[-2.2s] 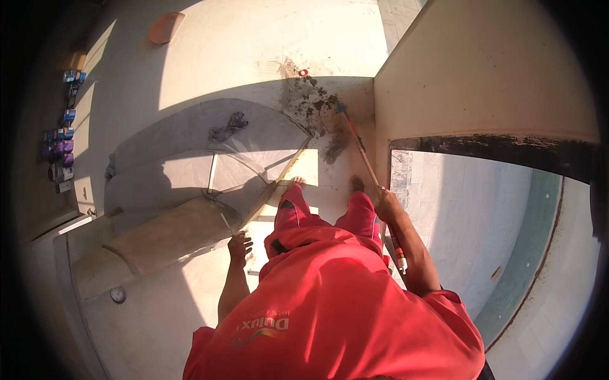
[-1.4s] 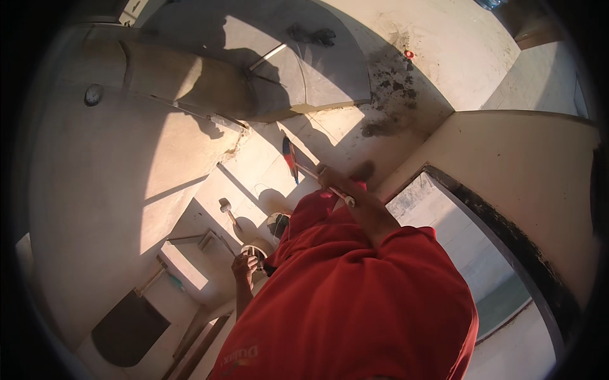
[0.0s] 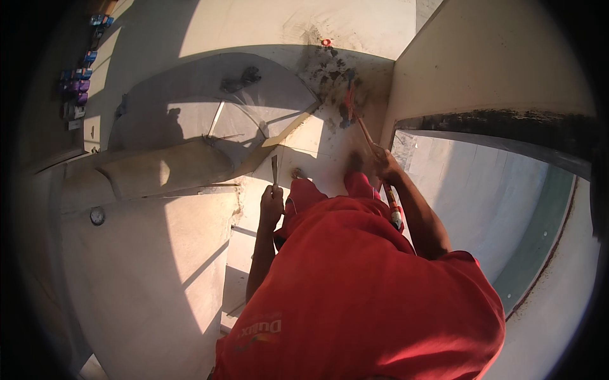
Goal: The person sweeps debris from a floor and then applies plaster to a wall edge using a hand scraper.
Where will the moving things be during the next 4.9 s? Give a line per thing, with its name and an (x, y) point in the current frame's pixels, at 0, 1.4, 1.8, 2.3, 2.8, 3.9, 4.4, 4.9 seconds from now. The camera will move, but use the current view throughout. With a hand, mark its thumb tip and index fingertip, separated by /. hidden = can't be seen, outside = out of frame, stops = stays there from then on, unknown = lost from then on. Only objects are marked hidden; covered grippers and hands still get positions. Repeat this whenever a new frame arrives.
red and blue broom with patterned handle: (369, 141) (339, 131) (332, 131) (323, 133) (324, 139) (325, 135) stops
metal hand scraper: (275, 176) (333, 153) (333, 148) (334, 180) (336, 173) (331, 144) (335, 136) (345, 129)
left hand: (280, 189)/(281, 193) (303, 185)/(309, 200) (309, 174)/(308, 180) (302, 181)/(301, 188) (309, 176)/(309, 183) (310, 172)/(310, 178) (307, 168)/(308, 173) (308, 165)/(308, 169)
right hand: (370, 158)/(372, 158) (322, 153)/(314, 159) (323, 145)/(318, 148) (334, 181)/(333, 186) (335, 172)/(335, 179) (331, 145)/(330, 152) (334, 138)/(332, 145) (345, 127)/(341, 135)

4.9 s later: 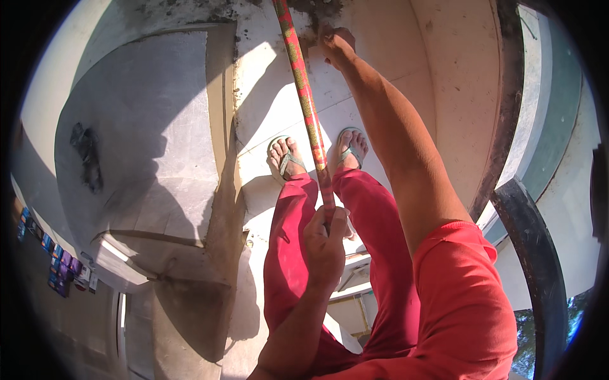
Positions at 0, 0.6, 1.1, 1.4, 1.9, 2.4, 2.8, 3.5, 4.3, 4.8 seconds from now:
red and blue broom with patterned handle: (303, 87) (306, 76) (322, 69) (328, 68) (318, 65) (312, 62) (317, 68) (313, 78) (308, 89) (305, 88)
metal hand scraper: (325, 32) (328, 59) (323, 78) (316, 27) (299, 34) (274, 3) (286, 41) (315, 91) (335, 60) (362, 103)
left hand: (341, 211)/(347, 214) (344, 203)/(350, 209) (359, 200)/(362, 210) (359, 204)/(361, 212) (353, 204)/(356, 213) (341, 206)/(345, 213) (346, 201)/(350, 208) stops
right hand: (323, 27)/(325, 47) (329, 62)/(334, 74) (319, 82)/(330, 88) (316, 35)/(322, 45) (297, 38)/(305, 56) (271, 8)/(287, 25) (287, 51)/(303, 64) (313, 98)/(323, 106) (336, 65)/(337, 82) (367, 105)/(370, 117)

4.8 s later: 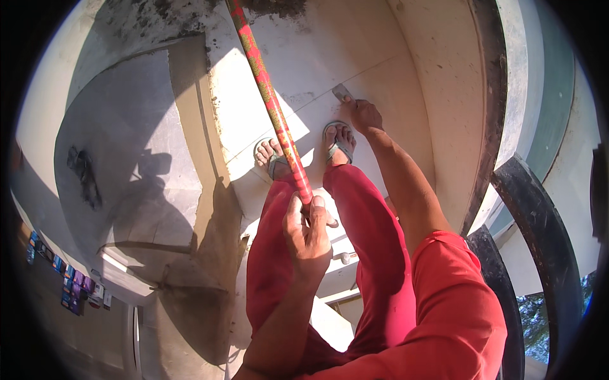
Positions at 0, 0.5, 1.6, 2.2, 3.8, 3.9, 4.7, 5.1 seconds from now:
red and blue broom with patterned handle: (265, 87) (267, 82) (199, 19) hidden (450, 239) (445, 215) hidden hidden
metal hand scraper: (344, 96) (306, 97) (345, 125) outside (267, 348) (253, 357) outside outside
left hand: (319, 199)/(324, 200) (321, 197)/(324, 196) (305, 234)/(314, 238) outside (272, 343)/(283, 332) (261, 355)/(271, 341) outside/(269, 371) outside/(305, 377)
right hand: (349, 97)/(355, 109) (311, 98)/(325, 106) (350, 149)/(350, 128) outside (448, 259)/(449, 254) (434, 226)/(434, 227) unknown

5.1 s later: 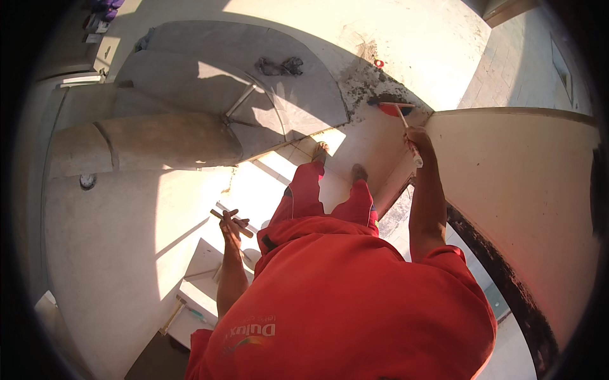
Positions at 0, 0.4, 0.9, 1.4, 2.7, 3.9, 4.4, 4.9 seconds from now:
red and blue broom with patterned handle: (404, 124) (408, 169) (320, 220) (260, 220) (264, 205) (238, 223) (234, 209) (253, 197)
metal hand scraper: (231, 223) (259, 254) (282, 278) (288, 298) (158, 201) (145, 260) (176, 292) (173, 295)
long metal spirit level: (186, 168) (186, 168) (186, 168) (186, 168) (186, 168) (177, 222) (200, 262) (201, 271)
left hand: (225, 213)/(239, 212) (299, 265)/(310, 265) (283, 275)/(291, 274) (279, 299)/(286, 293) (160, 197)/(156, 195) (145, 255)/(141, 255) (175, 287)/(173, 288) (175, 292)/(174, 294)
right hand: (407, 128)/(404, 135) (414, 184)/(414, 191) (348, 229)/(351, 231) (282, 219)/(285, 210) (293, 198)/(298, 193) (258, 230)/(264, 224) (254, 208)/(260, 206) (274, 204)/(278, 200)

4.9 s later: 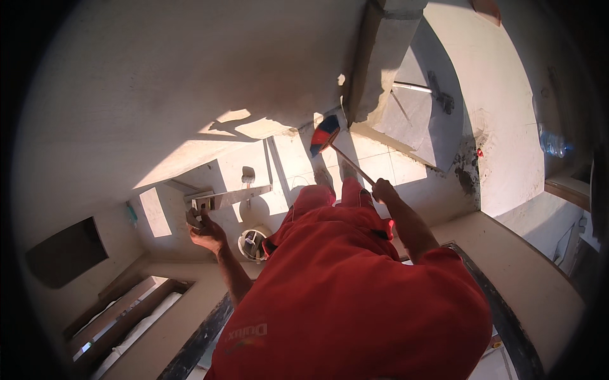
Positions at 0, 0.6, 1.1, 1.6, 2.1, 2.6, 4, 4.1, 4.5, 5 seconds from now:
red and blue broom with patterned handle: (354, 166) (342, 166) (327, 171) (337, 162) (348, 167) (333, 173) (337, 198) (327, 188) (369, 205) (371, 214)
metal hand scraper: (195, 211) (191, 191) (180, 175) (182, 169) (191, 164) (186, 167) (191, 167) (195, 166) stops
long metal spirit level: (231, 198) (232, 178) (228, 166) (232, 161) (241, 156) (234, 160) stops
left hand: (202, 209)/(195, 210) (197, 190)/(188, 189) (187, 176)/(178, 173) (188, 171)/(181, 168) (197, 165)/(190, 162) (191, 169)/(184, 166) (197, 169)/(185, 162) (202, 169)/(190, 161) (207, 170)/(195, 164) (206, 173)/(191, 164)
right hand: (373, 189)/(376, 189) (363, 194)/(368, 196) (349, 200)/(354, 203) (348, 191)/(356, 194) (356, 197)/(361, 194) (344, 200)/(351, 199) (352, 231)/(355, 226) (345, 219)/(346, 214) (375, 232)/(380, 225) (386, 246)/(389, 241)

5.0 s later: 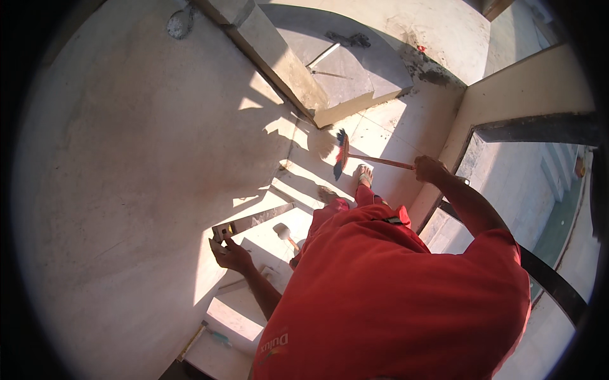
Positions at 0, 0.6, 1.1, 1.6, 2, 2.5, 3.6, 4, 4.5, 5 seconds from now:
red and blue broom with patterned handle: (384, 161) (397, 147) (393, 157) (340, 167) (405, 155) (403, 168) (405, 165) (397, 167) (398, 164) (398, 161)
metal hand scraper: (218, 237) (218, 238) (218, 241) (225, 242) (212, 250) (198, 242) stops
long metal spirit level: (253, 219) (254, 220) (249, 222) (250, 224) (237, 233) (220, 233) (217, 234) (215, 235) stops
left hand: (226, 232)/(211, 235) (226, 235)/(211, 238) (224, 237)/(212, 241) (231, 240)/(220, 242) (217, 247)/(209, 251) (200, 239)/(192, 238) (200, 237)/(182, 242) (198, 237)/(181, 241) (198, 238)/(184, 239) (199, 239)/(186, 241)
right hand: (419, 174)/(419, 169) (420, 163)/(420, 153) (427, 165)/(434, 161) (364, 178)/(366, 170) (428, 164)/(433, 159) (421, 191)/(425, 191) (422, 185)/(425, 187) (417, 185)/(418, 189) (421, 180)/(423, 185) (421, 176)/(421, 181)

